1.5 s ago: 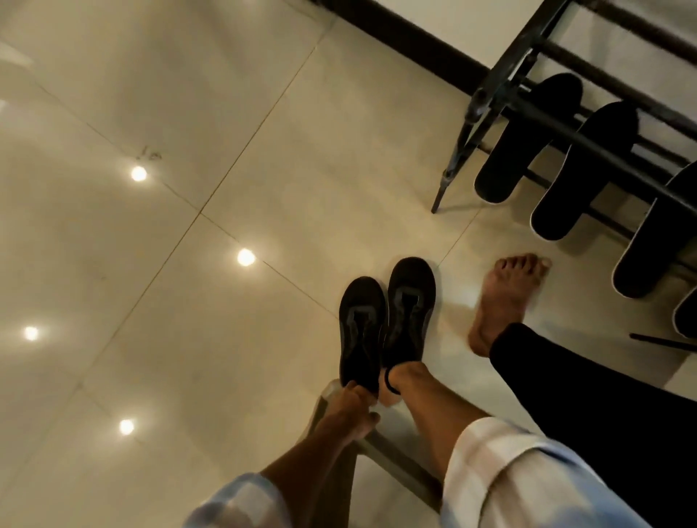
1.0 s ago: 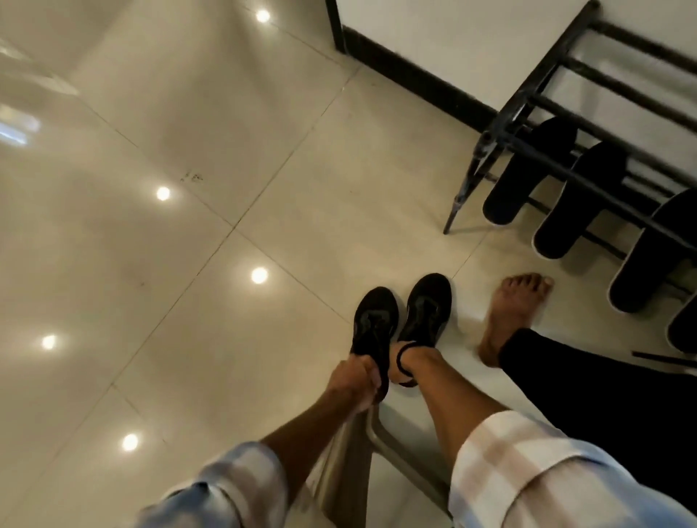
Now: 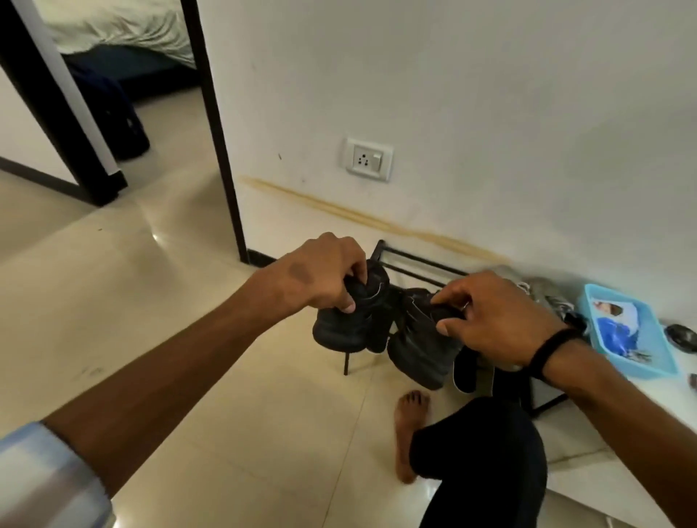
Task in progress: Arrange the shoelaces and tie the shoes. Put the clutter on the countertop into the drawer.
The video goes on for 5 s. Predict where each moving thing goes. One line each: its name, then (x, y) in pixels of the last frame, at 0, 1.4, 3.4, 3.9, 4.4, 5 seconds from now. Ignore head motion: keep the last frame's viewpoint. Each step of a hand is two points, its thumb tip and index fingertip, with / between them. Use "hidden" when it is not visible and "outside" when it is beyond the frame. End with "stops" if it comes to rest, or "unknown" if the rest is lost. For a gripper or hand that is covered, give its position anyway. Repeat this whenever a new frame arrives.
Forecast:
black shoe: (353, 314) (385, 275) (385, 275) (385, 275) hidden hidden
black shoe: (426, 337) (437, 282) hidden hidden (437, 289) (437, 289)
left hand: (352, 310)/(362, 279) (467, 300)/(470, 280) (662, 476)/outside unknown
right hand: (437, 326)/(429, 307) (505, 299)/(506, 285) (641, 506)/(608, 502) unknown

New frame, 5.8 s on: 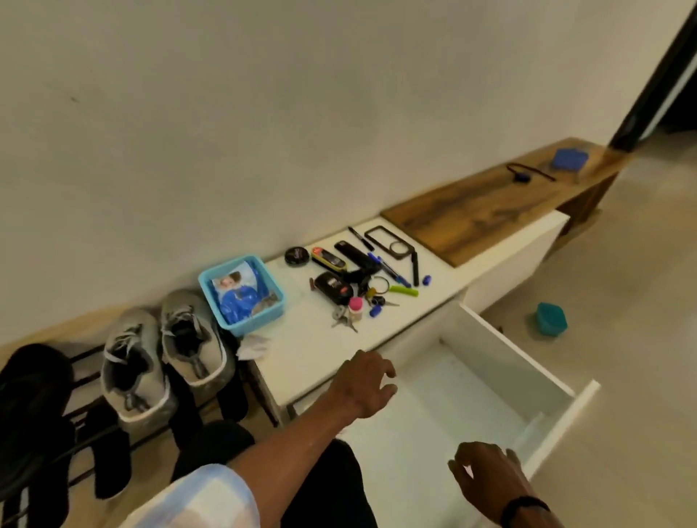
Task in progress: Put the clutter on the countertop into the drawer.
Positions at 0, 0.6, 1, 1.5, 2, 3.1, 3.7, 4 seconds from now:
round black shoe polish tin: (296, 256) (300, 254) (303, 256) (315, 270) (357, 418) (330, 432) stops
yellow shoe brush: (329, 260) (329, 260) (323, 255) (353, 253) (398, 402) (363, 428) (359, 419) (359, 419)
left hand: (395, 384)/(390, 371) (298, 259)/(300, 240) (301, 266)/(307, 245) (317, 288)/(324, 262) (356, 440)/(362, 405) (365, 407)/(355, 404) (322, 291)/(340, 276) (326, 292)/(336, 274)
right hand: (452, 456)/(461, 470) (332, 258)/(341, 250) (329, 264)/(330, 249) (356, 255)/(353, 257) (407, 407)/(404, 400) (387, 352)/(389, 348) (348, 311)/(354, 296) (357, 304)/(363, 291)

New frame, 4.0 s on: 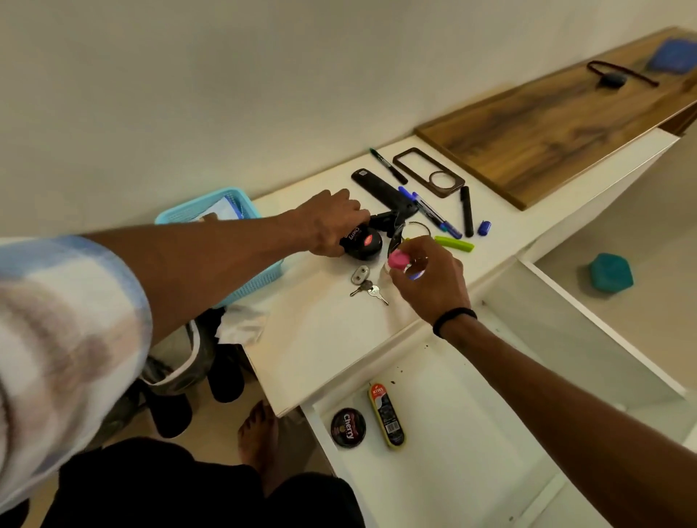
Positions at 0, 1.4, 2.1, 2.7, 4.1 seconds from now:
black shoe shine sponge case: (360, 241) (385, 497) (371, 467) stops
small bottle with pink cap: (397, 262) (420, 472) stops
black phone mount: (392, 222) (392, 222) (392, 222) (380, 215) (458, 485)
left hand: (343, 246)/(358, 219) (382, 481)/(402, 463) (361, 258)/(347, 223) (327, 235)/(326, 211) outside/(428, 514)
right hand: (391, 269)/(402, 249) (424, 489)/(414, 452) (377, 255)/(406, 209) (381, 249)/(385, 207) outside/(459, 509)

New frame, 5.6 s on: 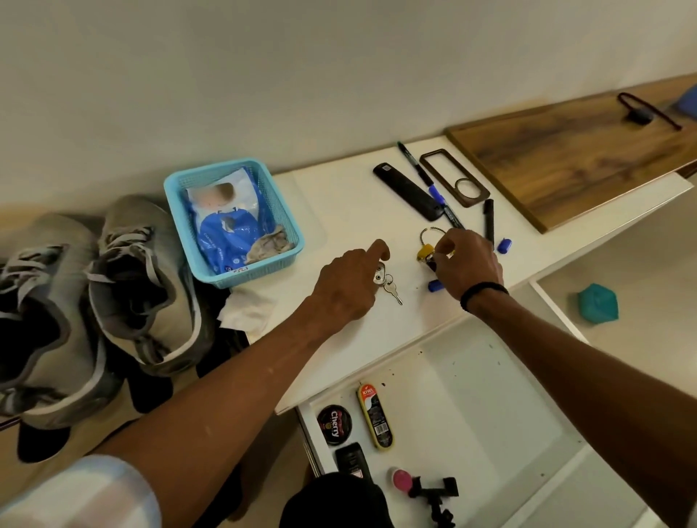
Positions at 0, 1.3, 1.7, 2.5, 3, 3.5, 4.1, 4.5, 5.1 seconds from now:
silver keys: (389, 286) (401, 296) (401, 297) (421, 412) (399, 386) (404, 380) stops
black key with yellow keychain: (431, 259) (470, 279) (464, 293) (484, 386) (430, 397) (418, 412) stops
small gray oval piece: (379, 274) (379, 274) (379, 274) (379, 274) (379, 274) (379, 274) (403, 294) (421, 309) hidden
small blue cap: (436, 285) (436, 285) (436, 285) (436, 285) (436, 285) (436, 285) (432, 286) (465, 317) (447, 453)
left hand: (375, 280)/(383, 255) (401, 287)/(397, 274) (404, 286)/(397, 274) (445, 392)/(446, 405) (399, 373)/(400, 386) (419, 307)/(411, 290) (371, 280)/(375, 264) (419, 318)/(431, 300) (401, 444)/(418, 438)
right hand: (442, 255)/(438, 251) (489, 257)/(496, 252) (481, 275)/(489, 271) (482, 365)/(478, 367) (433, 365)/(421, 378) (476, 350)/(470, 355) (420, 289)/(432, 276) (454, 325)/(468, 305) (444, 463)/(443, 436)

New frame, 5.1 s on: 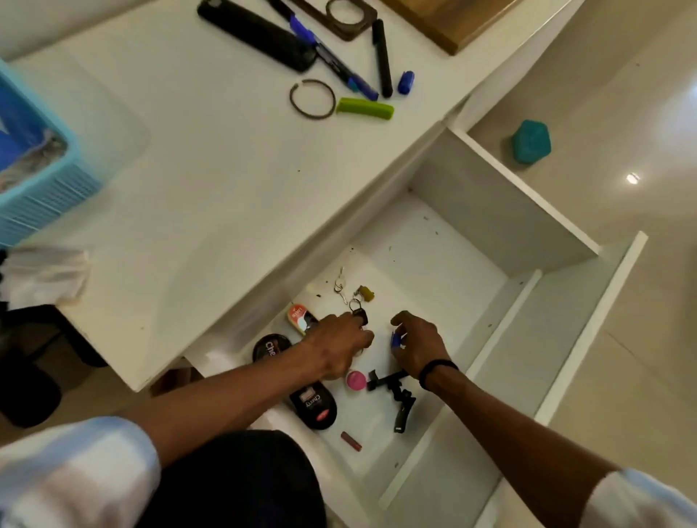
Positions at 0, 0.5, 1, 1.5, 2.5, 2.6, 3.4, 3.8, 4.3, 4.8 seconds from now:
metal ring bracelet: (313, 98) (313, 98) (313, 98) (316, 105) (369, 274) (366, 269) (375, 270) stops
green plastic clip: (365, 108) (365, 108) (366, 107) (384, 115) (409, 311) stops
black remote control: (256, 33) (256, 33) (256, 33) (256, 33) (256, 33) (256, 33) (256, 33) (274, 46) (252, 50) (260, 58)
blue-capped marker pen: (330, 57) (330, 57) (330, 57) (330, 57) (330, 57) (330, 57) (330, 57) (319, 44) (316, 20) (344, 52)
left hand: (348, 348)/(365, 336) (375, 345)/(389, 327) (336, 105)/(313, 47) (322, 114)/(321, 63) (363, 275)/(361, 271) (361, 273)/(359, 267) (273, 50)/outside (240, 36)/(267, 18) (250, 59)/(241, 37) (238, 75)/(231, 37)
right hand: (397, 350)/(391, 325) (401, 279)/(405, 262) (376, 113)/(380, 87) (401, 124)/(404, 102) (419, 328)/(421, 322) (417, 330)/(419, 326) (395, 54)/(411, 56) (342, 68)/(342, 50) (352, 38)/(342, 39) (373, 87)/(373, 76)

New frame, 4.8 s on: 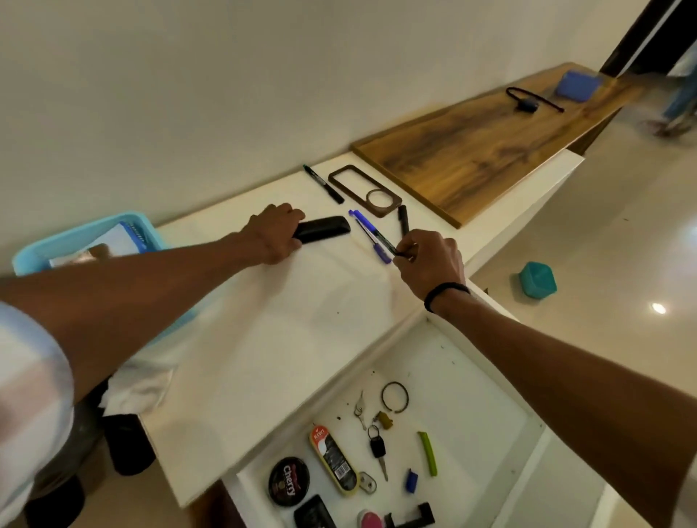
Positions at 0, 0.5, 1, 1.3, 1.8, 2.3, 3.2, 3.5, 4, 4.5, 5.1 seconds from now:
black remote control: (316, 230) (411, 288) (426, 370) stops
blue-capped marker pen: (377, 234) (462, 262) (467, 395) (458, 409) (455, 417) stops
blue ballpoint pen: (372, 241) (372, 241) (372, 241) (372, 241) (372, 241) (378, 250) (471, 458) (458, 467) (452, 474) (462, 479) hidden
black marker: (403, 220) (403, 220) (403, 220) (403, 220) (403, 220) (405, 228) (508, 432) (489, 429) (498, 442) (497, 428) (497, 428)
left hand: (300, 241)/(298, 217) (382, 302)/(392, 267) (390, 393)/(427, 358) (392, 380)/(423, 354) (377, 258)/(401, 243) (350, 242)/(364, 235) (461, 491)/(470, 475) outside/(456, 485) outside/(452, 493) (464, 314)/(465, 305) (325, 213)/(339, 190)
right hand: (396, 258)/(396, 252) (468, 297)/(476, 290) (466, 426)/(471, 422) (455, 435)/(463, 433) (413, 236)/(425, 240) (408, 249)/(416, 253) (503, 452)/(494, 456) (499, 461)/(499, 448) (475, 471)/(476, 459) (467, 325)/(469, 321) (420, 261)/(414, 258)

